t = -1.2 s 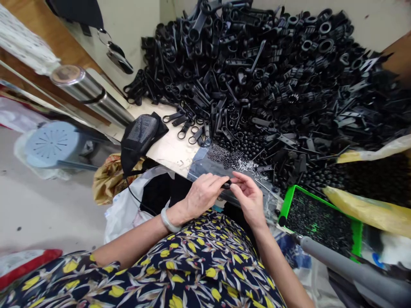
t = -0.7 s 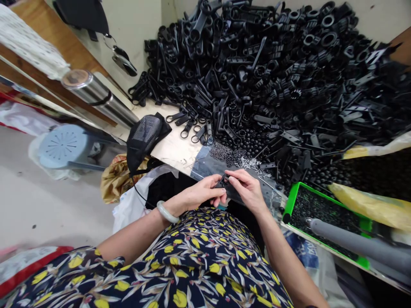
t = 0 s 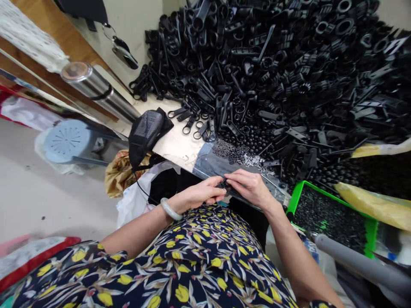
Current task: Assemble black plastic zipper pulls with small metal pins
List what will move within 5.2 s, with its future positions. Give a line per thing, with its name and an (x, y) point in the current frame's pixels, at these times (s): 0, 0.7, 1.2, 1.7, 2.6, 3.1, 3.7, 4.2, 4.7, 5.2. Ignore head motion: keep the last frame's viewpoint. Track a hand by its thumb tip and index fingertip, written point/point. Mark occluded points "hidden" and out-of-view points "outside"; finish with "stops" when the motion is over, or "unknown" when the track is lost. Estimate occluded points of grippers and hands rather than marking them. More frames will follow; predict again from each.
black plastic zipper pull: (223, 183) (223, 186) (223, 184) (224, 150) (220, 162) (226, 162) (221, 160) (210, 157) (212, 184) (205, 195)
left hand: (229, 193)/(227, 190) (229, 195)/(229, 190) (230, 192)/(230, 186) (229, 153)/(225, 157) (223, 164)/(220, 169) (230, 165)/(226, 161) (226, 160)/(225, 161) (219, 156)/(219, 159) (229, 193)/(223, 191) (222, 203)/(218, 196)
right hand: (230, 181)/(223, 177) (229, 186)/(222, 181) (228, 184)/(221, 179) (251, 150)/(252, 150) (239, 162)/(239, 164) (239, 171)/(237, 171) (243, 169)/(240, 170) (240, 172)/(237, 168) (229, 190)/(229, 179) (224, 199)/(223, 193)

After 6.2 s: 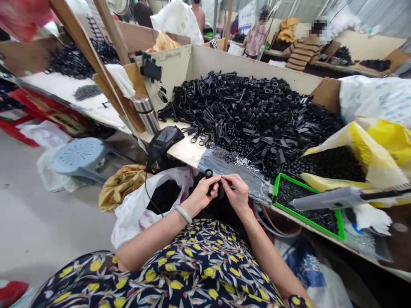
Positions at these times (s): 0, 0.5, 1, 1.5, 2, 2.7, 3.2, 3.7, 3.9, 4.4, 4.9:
black plastic zipper pull: (209, 175) (211, 159) (213, 156) (214, 156) (214, 157) (216, 155) (219, 158) (221, 165) stops
left hand: (223, 177)/(217, 180) (217, 160)/(215, 164) (219, 157)/(218, 161) (224, 155)/(220, 162) (225, 157)/(222, 164) (227, 154)/(224, 162) (229, 156)/(227, 165) (225, 160)/(227, 165) (225, 160)/(226, 165) (224, 165)/(227, 163) (222, 168)/(222, 168)
right hand: (224, 179)/(221, 179) (233, 165)/(232, 166) (229, 162)/(228, 164) (227, 158)/(224, 158) (226, 160)/(224, 160) (228, 162)/(225, 158) (230, 164)/(229, 160) (227, 168)/(224, 165) (226, 167)/(223, 166) (225, 172)/(222, 170) (224, 171)/(223, 170)

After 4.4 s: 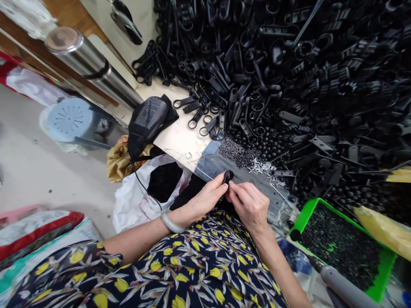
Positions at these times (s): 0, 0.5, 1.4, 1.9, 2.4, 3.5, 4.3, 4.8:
black plastic zipper pull: (227, 178) (226, 178) (225, 175) (226, 186) (229, 178) (236, 177) (236, 175) (237, 192)
left hand: (232, 185)/(238, 177) (228, 186)/(229, 180) (229, 194)/(228, 181) (234, 186)/(229, 183) (237, 181)/(232, 174) (241, 178)/(243, 171) (244, 181)/(246, 179) (241, 206)/(248, 200)
right hand: (232, 190)/(228, 187) (231, 187)/(229, 185) (227, 188)/(224, 185) (274, 168)/(267, 161) (292, 156)/(289, 151) (237, 196)/(238, 182) (236, 199)/(238, 186) (236, 193)/(230, 183)

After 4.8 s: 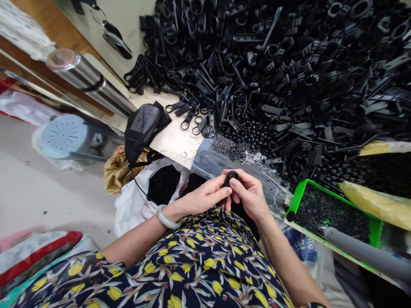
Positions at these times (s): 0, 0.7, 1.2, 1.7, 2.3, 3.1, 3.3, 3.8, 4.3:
black plastic zipper pull: (231, 179) (219, 170) (221, 170) (223, 172) (229, 165) (235, 168) (235, 168) (238, 168) (240, 169)
left hand: (235, 189)/(242, 185) (222, 176)/(229, 173) (227, 178)/(231, 176) (225, 178)/(225, 171) (228, 180)/(222, 188) (221, 158)/(227, 152) (252, 149)/(255, 147) (262, 146)/(264, 146) (242, 168)/(240, 159)
right hand: (230, 180)/(224, 173) (217, 186)/(226, 164) (220, 184)/(221, 193) (224, 182)/(223, 166) (230, 170)/(228, 161) (239, 173)/(236, 165) (231, 177)/(235, 166) (242, 175)/(239, 173) (250, 165)/(246, 164)

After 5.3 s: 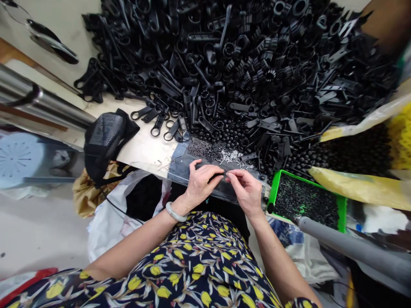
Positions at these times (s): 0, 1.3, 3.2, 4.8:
gray electric screwdriver: (353, 251) (353, 251) (306, 190) (259, 190)
right hand: (230, 176)/(228, 175) (227, 175)/(225, 174) (260, 176)/(269, 170) (238, 191)/(253, 181)

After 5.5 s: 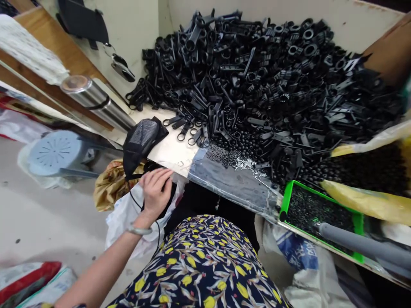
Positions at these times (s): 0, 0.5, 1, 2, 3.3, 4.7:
black plastic zipper pull: hidden hidden (230, 139) (229, 174) (226, 180) (225, 187)
left hand: (172, 179)/(177, 173) (222, 138)/(232, 142) (225, 142)/(226, 143) (228, 179)/(234, 175) (228, 183)/(232, 178) (227, 193)/(225, 189)

